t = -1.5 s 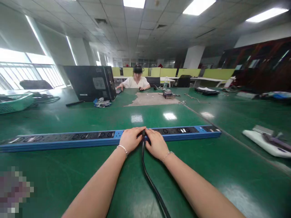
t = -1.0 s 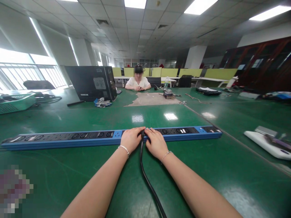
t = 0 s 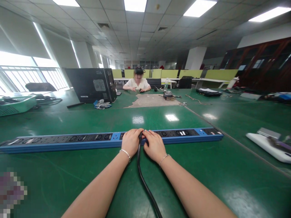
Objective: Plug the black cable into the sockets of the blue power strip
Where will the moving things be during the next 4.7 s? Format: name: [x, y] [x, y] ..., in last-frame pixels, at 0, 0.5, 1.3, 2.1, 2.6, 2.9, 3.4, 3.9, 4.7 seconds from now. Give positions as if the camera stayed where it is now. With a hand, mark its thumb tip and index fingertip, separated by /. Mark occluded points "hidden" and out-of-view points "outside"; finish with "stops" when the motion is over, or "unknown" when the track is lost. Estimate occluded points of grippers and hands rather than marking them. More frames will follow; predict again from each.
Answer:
black power cable with plug: [139, 168] [138, 164] [96, 175] [104, 184] [106, 185] [104, 179] [76, 184] [78, 189] [71, 183]
left hand: [141, 136]/[143, 131] [143, 136]/[143, 131] [104, 126]/[105, 122] [119, 136]/[119, 132] [117, 137]/[118, 132] [104, 128]/[104, 123] [89, 136]/[91, 131] [91, 139]/[92, 133] [86, 130]/[86, 124]

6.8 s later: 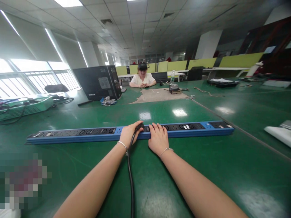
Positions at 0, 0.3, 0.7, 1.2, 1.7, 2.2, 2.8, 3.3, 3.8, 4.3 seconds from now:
black power cable with plug: [130, 167] [133, 166] [135, 167] [138, 167] [134, 166] [138, 167] [138, 166] [139, 165] [176, 165] [191, 170]
left hand: [142, 128]/[142, 122] [142, 127]/[143, 122] [143, 128]/[145, 123] [142, 127]/[143, 121] [141, 127]/[142, 122] [145, 129]/[145, 124] [139, 133]/[140, 123] [139, 132]/[139, 127] [146, 136]/[138, 125] [146, 136]/[138, 125]
right hand: [151, 136]/[150, 125] [151, 136]/[150, 125] [151, 136]/[150, 125] [152, 136]/[150, 124] [152, 136]/[150, 123] [152, 136]/[150, 124] [143, 138]/[138, 127] [140, 130]/[137, 126] [171, 119]/[169, 116] [175, 125]/[172, 121]

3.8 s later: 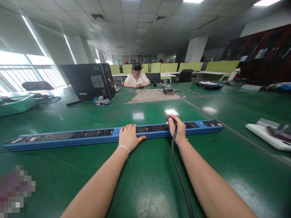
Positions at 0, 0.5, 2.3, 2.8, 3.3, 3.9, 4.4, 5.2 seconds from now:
black power cable with plug: [176, 163] [190, 167] hidden [216, 172] [232, 169] [225, 168] [225, 167] [220, 170]
right hand: [169, 119]/[167, 116] [173, 125]/[170, 121] unknown

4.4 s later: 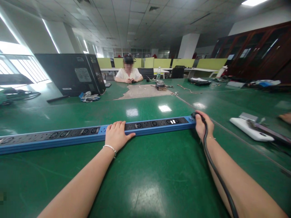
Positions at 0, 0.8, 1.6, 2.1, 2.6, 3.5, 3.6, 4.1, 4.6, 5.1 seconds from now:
black power cable with plug: [210, 160] [206, 163] [196, 162] [186, 162] [175, 165] [174, 165] [169, 166] [151, 164] [136, 168] [131, 168]
left hand: [134, 133]/[126, 122] [134, 133]/[126, 123] [134, 134]/[126, 122] [134, 134]/[126, 122] [134, 134]/[126, 122] [134, 134]/[126, 122] [134, 134]/[126, 122] [133, 133]/[126, 123] [125, 128]/[126, 124] [126, 127]/[126, 123]
right hand: [198, 116]/[196, 112] [185, 119]/[183, 115] [178, 115]/[176, 111] [165, 119]/[163, 115] [162, 122]/[159, 118] [152, 120]/[150, 115] [145, 120]/[143, 116] [131, 118]/[130, 117] [127, 122]/[125, 119] [128, 124]/[127, 119]

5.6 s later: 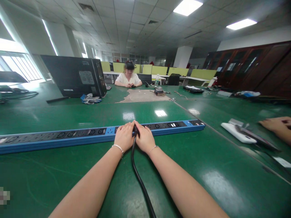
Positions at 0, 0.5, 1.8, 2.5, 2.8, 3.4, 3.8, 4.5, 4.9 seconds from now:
black power cable with plug: [134, 168] [134, 166] [105, 166] [103, 169] [103, 170] [104, 171] [78, 175] [69, 179] [70, 178]
left hand: [135, 132]/[135, 122] [135, 130]/[137, 123] [113, 123]/[111, 119] [112, 131]/[110, 127] [112, 131]/[112, 126] [112, 129]/[110, 124] [81, 125]/[78, 121] [84, 133]/[84, 128] [84, 133]/[83, 128]

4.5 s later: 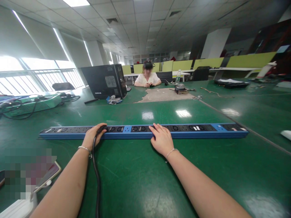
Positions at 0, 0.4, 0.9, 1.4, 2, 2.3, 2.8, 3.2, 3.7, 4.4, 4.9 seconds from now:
black power cable with plug: [95, 167] [95, 166] [97, 167] [96, 168] [116, 168] [116, 169] [117, 169] [119, 169] [116, 163] [140, 165] [143, 165]
left hand: [106, 129]/[106, 125] [106, 130]/[106, 125] [105, 129]/[105, 125] [102, 127]/[101, 123] [126, 128]/[127, 123] [126, 128]/[127, 123] [127, 130]/[129, 125] [128, 130]/[129, 126] [125, 124]/[124, 118] [152, 128]/[152, 122] [151, 129]/[152, 122]
right hand: [154, 137]/[150, 127] [154, 136]/[150, 127] [154, 136]/[150, 127] [154, 136]/[150, 127] [154, 136]/[150, 127] [154, 136]/[150, 127] [154, 136]/[150, 127] [155, 136]/[150, 127] [159, 134]/[155, 126] [158, 134]/[155, 126] [156, 130]/[151, 124]

